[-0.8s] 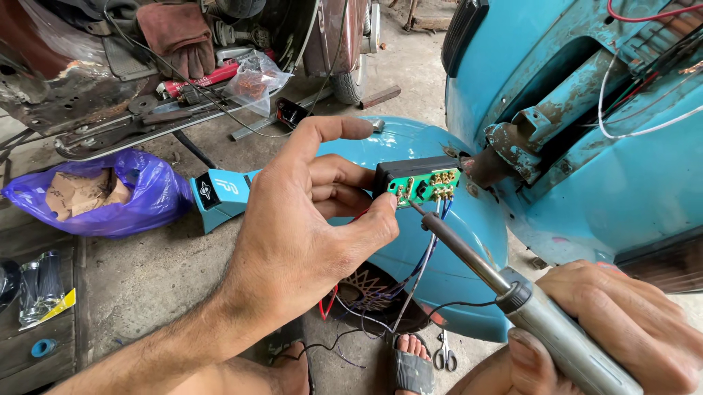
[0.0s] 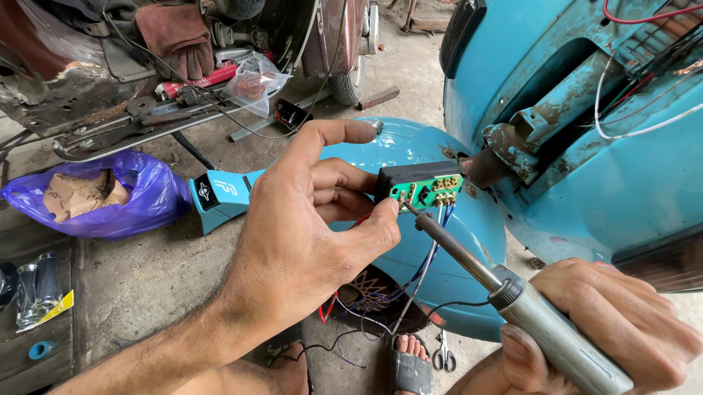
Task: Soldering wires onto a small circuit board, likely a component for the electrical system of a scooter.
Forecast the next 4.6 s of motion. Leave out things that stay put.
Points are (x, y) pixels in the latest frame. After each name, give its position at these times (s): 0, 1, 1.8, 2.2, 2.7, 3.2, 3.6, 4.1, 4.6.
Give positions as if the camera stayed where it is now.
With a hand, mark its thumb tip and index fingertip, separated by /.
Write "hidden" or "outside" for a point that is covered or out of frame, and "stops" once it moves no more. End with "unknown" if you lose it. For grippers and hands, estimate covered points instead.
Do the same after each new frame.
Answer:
green circuit board with black housing and wires: (422, 188) (422, 188) (452, 209) (464, 235) (448, 224) (283, 261) outside (65, 282) (141, 285)
gray soldering iron: (525, 306) (532, 306) (646, 258) (607, 265) (622, 246) (545, 334) hidden (263, 346) (289, 332)
left hand: (396, 213)/(377, 142) (397, 211)/(376, 143) (411, 220)/(406, 170) (420, 250)/(426, 189) (417, 268)/(440, 182) (244, 302)/(263, 224) outside unknown
right hand: (503, 321)/(520, 304) (521, 320)/(526, 303) (538, 236)/(602, 227) (493, 255)/(528, 244) (469, 251)/(509, 272) (475, 311)/(479, 284) outside/(373, 382) (313, 357)/(311, 332) (454, 369)/(468, 362)

